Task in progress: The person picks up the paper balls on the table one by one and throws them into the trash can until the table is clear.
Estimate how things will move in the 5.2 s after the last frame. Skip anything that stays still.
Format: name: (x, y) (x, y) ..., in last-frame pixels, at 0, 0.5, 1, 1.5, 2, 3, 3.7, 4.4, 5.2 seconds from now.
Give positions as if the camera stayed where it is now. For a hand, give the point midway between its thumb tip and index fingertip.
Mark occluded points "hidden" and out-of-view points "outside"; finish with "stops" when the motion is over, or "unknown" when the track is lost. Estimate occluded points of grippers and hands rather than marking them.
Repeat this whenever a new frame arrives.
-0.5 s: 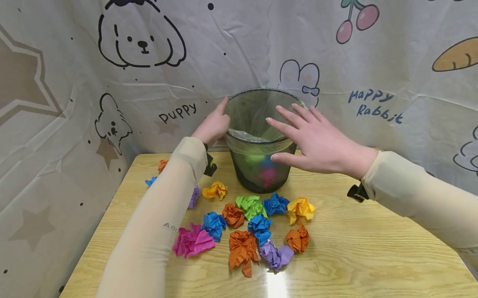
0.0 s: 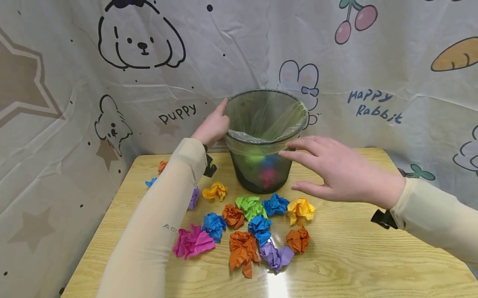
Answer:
yellow crumpled paper ball: (301, 210) (301, 210) (301, 210) (303, 211) (308, 214) (315, 196) (320, 175) (324, 154) (323, 128)
right hand: (279, 169) (290, 193) (291, 205) (293, 208) (298, 212) (303, 195) (309, 174) (314, 154) (316, 131)

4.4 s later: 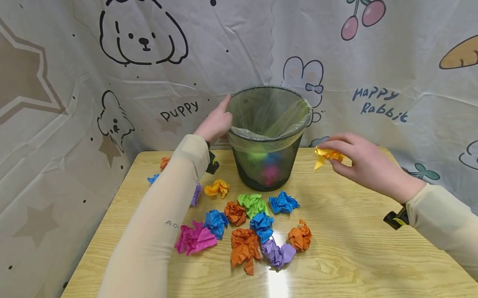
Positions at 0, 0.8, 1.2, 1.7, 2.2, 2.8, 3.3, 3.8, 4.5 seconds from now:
yellow crumpled paper ball: (328, 156) (328, 130) (322, 119) (307, 110) (293, 105) (278, 102) (268, 110) (275, 160) (275, 160)
right hand: (317, 155) (319, 131) (312, 119) (298, 110) (283, 104) (269, 103) (260, 110) (256, 109) (260, 106)

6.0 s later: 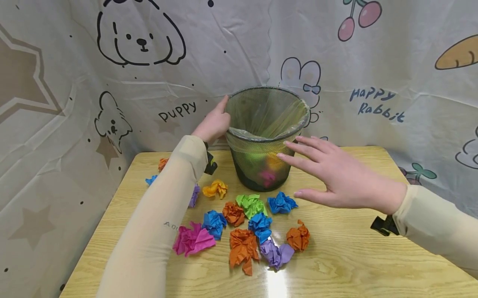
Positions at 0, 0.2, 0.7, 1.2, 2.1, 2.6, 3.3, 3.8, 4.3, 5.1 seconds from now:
orange crumpled paper ball: (298, 237) (298, 237) (298, 237) (298, 240) (298, 241) (302, 236) (308, 220) (313, 201) (319, 173) (318, 131)
right hand: (280, 175) (280, 193) (284, 228) (284, 236) (285, 240) (289, 234) (295, 223) (298, 205) (303, 179) (301, 138)

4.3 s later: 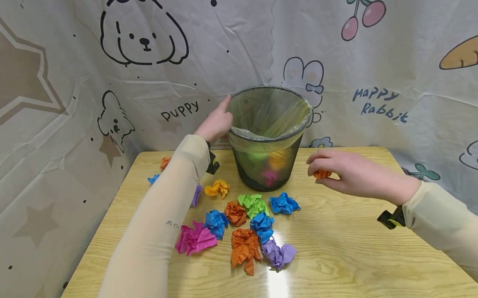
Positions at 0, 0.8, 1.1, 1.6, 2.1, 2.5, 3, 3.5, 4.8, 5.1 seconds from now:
orange crumpled paper ball: (322, 173) (321, 131) (314, 113) (298, 101) (283, 105) (276, 108) (265, 129) (258, 170) stops
right hand: (306, 179) (303, 138) (297, 121) (281, 107) (266, 109) (260, 112) (250, 111) (253, 106) (256, 165) (259, 184)

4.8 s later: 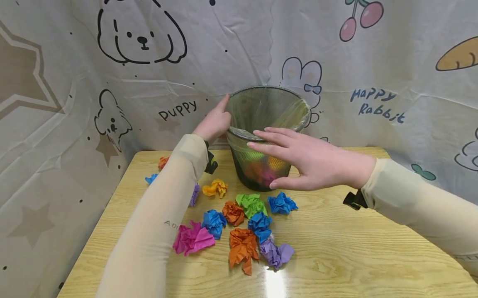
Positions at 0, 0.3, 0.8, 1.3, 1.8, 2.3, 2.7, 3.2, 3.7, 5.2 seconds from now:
purple crumpled paper ball: (276, 253) (276, 253) (276, 253) (276, 253) (279, 256) (282, 259) (283, 260) (284, 260) (287, 251) (293, 200)
right hand: (254, 165) (257, 184) (260, 227) (263, 247) (266, 258) (271, 261) (271, 260) (271, 260) (275, 251) (281, 199)

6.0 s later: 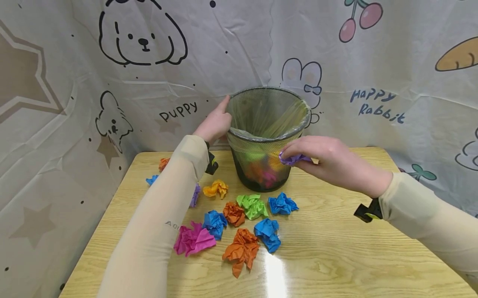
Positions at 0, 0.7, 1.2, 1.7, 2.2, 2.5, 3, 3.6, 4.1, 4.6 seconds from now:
purple crumpled paper ball: (294, 158) (292, 112) (284, 97) (277, 96) (271, 104) (270, 108) (270, 113) hidden hidden hidden
right hand: (281, 161) (279, 116) (270, 102) (267, 99) (263, 108) (262, 110) (262, 112) (256, 103) (256, 110) (255, 132)

